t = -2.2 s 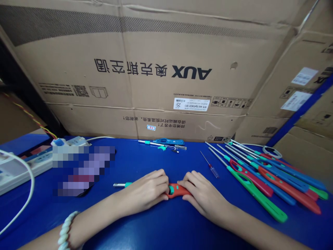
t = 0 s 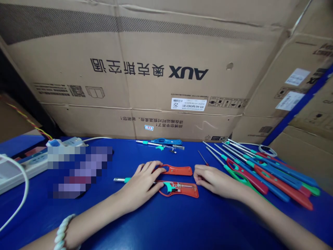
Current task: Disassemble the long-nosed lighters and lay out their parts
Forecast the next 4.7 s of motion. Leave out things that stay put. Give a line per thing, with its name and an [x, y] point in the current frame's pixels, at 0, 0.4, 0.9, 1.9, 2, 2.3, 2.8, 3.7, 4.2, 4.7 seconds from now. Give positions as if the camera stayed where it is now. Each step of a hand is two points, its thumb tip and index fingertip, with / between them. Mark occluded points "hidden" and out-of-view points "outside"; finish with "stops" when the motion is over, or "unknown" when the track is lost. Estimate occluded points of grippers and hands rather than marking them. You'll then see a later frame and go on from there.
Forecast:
orange lighter base half: [182, 190] [184, 192] [177, 193] [177, 191] [177, 191] [178, 191] [178, 191] [177, 192] [176, 191] [173, 188]
metal nozzle tube with wired igniter: [125, 180] [125, 188] [127, 184] [116, 187] [122, 187] [129, 187] [129, 186] [124, 190] [127, 187] [153, 183]
teal lighter trigger: [169, 186] [171, 190] [171, 189] [167, 200] [165, 211] stops
left hand: [162, 182]/[168, 173] [164, 186]/[168, 172] [167, 183]/[166, 186] [162, 185]/[162, 193] [163, 199]/[162, 201] [170, 191]/[170, 192] [170, 189]/[171, 192] [169, 194]/[174, 183] [171, 196]/[173, 186] [163, 186]/[164, 183]
right hand: [198, 179]/[200, 184] [189, 169]/[188, 173] [185, 195]/[185, 190] [184, 192]/[185, 188] [184, 192]/[185, 188] [185, 193]/[185, 188] [183, 193]/[184, 187] [185, 193]/[185, 188] [188, 189]/[185, 189] [186, 186]/[184, 188]

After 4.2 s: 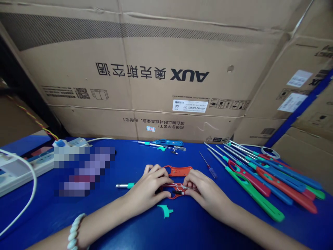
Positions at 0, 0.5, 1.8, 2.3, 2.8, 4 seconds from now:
orange lighter base half: [177, 192] [174, 188] [176, 183] [185, 183] stops
metal nozzle tube with wired igniter: [129, 186] [155, 183] [127, 188] [127, 189] [131, 189] [134, 190]
clear fuel tank: [185, 187] [187, 186] [181, 190] [194, 174] [183, 198] [183, 201]
left hand: [172, 196]/[174, 186] [164, 187]/[166, 183] [173, 196]/[171, 195] [173, 199]/[173, 194] [175, 194]/[174, 205] [175, 206]/[174, 212]
right hand: [189, 190]/[186, 189] [187, 187]/[185, 189] [182, 190]/[181, 194] [194, 174]/[192, 176] [184, 201]/[180, 204] [185, 204]/[181, 207]

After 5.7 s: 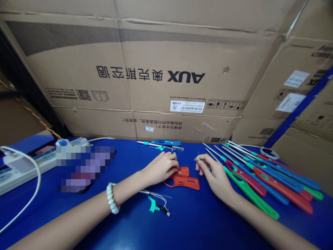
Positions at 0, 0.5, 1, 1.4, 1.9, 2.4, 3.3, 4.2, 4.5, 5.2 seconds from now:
orange lighter cover half: [182, 172] [177, 167] [182, 170] [182, 175] [174, 152] [175, 151] [171, 151] stops
orange lighter base half: [182, 182] [179, 180] [183, 179] [184, 181] [174, 156] [175, 155] [171, 154] stops
metal nozzle tube with wired igniter: [146, 192] [146, 192] [146, 192] [146, 192] [146, 192] [146, 192] [146, 192] [151, 160] [150, 161] [150, 156]
clear fuel tank: [200, 160] [192, 184] [198, 171] [202, 167] [201, 166] [196, 169] [193, 172] [181, 160] stops
left hand: [177, 168]/[177, 171] [169, 170]/[171, 169] [176, 173]/[176, 173] [173, 182]/[174, 176] [168, 159]/[169, 156] [169, 156]/[170, 154] [164, 162]/[164, 159] [149, 161]/[149, 162] [145, 161]/[146, 162] [149, 185]/[150, 176]
right hand: [198, 160]/[196, 163] [188, 191]/[185, 186] [191, 173]/[188, 167] [195, 169]/[192, 165] [194, 167]/[191, 164] [192, 172]/[194, 169] [189, 175]/[190, 173] [186, 182]/[182, 174] [186, 180]/[182, 173] [187, 177]/[183, 167]

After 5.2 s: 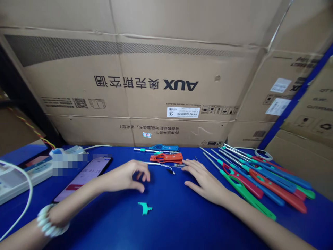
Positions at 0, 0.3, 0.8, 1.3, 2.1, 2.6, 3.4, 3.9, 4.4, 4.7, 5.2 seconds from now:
teal lighter trigger: [145, 208] [151, 195] [160, 165] stops
green long-nosed lighter: [249, 197] [249, 197] [248, 197] [222, 198] [173, 188] [177, 203] [176, 199] [176, 200] [177, 200] [176, 199] [170, 188]
small screwdriver: [197, 159] [197, 159] [197, 159] [197, 159] [203, 171] [206, 161] [193, 177] [193, 182] [191, 180] [196, 178] [181, 167]
left hand: [147, 193]/[148, 184] [152, 195]/[149, 194] [158, 165]/[158, 165] [164, 192]/[169, 194] [160, 199]/[171, 182] [174, 208]/[180, 204] [172, 204]/[176, 198] [173, 205]/[177, 197] [173, 205]/[176, 198] [172, 204]/[176, 198] [168, 191]/[170, 186]
right hand: [186, 183]/[181, 173] [190, 177]/[186, 169] [215, 163]/[213, 162] [187, 190]/[183, 190] [204, 175]/[208, 176] [204, 158]/[203, 158] [195, 180]/[187, 168] [190, 181]/[186, 176] [192, 174]/[186, 176] [194, 176]/[193, 179] [180, 158]/[174, 166]

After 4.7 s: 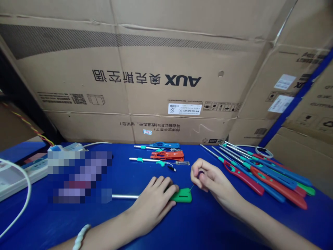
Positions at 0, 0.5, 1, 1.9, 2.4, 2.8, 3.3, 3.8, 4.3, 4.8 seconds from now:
green long-nosed lighter: [178, 196] [172, 185] stops
small screwdriver: [200, 175] [183, 164] [187, 165] [189, 164] [190, 162] [193, 161] [189, 161] [189, 158] [193, 154] [201, 167]
left hand: [174, 201]/[178, 195] [169, 189]/[172, 183] stops
right hand: [198, 173]/[196, 177] [183, 155]/[176, 164] [185, 159]/[185, 158] [186, 159]/[183, 163] [189, 156]/[189, 159] [197, 151]/[191, 159] [191, 151]/[183, 158] [191, 151]/[185, 155] [195, 154]/[188, 157] [206, 170]/[201, 170]

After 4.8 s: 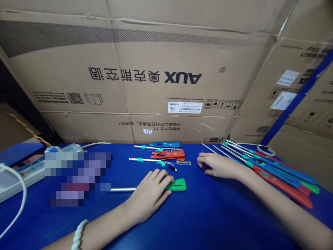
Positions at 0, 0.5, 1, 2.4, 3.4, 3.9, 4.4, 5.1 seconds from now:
green long-nosed lighter: [174, 185] [174, 185] [175, 187] [176, 191] [176, 192] [176, 191] [167, 189] [172, 184]
small screwdriver: [203, 166] [195, 163] [195, 163] [195, 163] [193, 163] [202, 161] [204, 166] [204, 166]
left hand: [171, 190]/[174, 184] [171, 189]/[173, 185] [170, 192]/[174, 186] [171, 196]/[173, 193] [172, 197]/[175, 194] [169, 197]/[178, 188] [146, 197]/[145, 190] [165, 182]/[157, 182]
right hand: [208, 169]/[203, 169] [184, 180]/[184, 184] [186, 180]/[185, 183] [186, 183]/[184, 188] [193, 164]/[193, 167] [204, 166]/[204, 168] [172, 202]/[169, 177] [180, 198]/[175, 192]

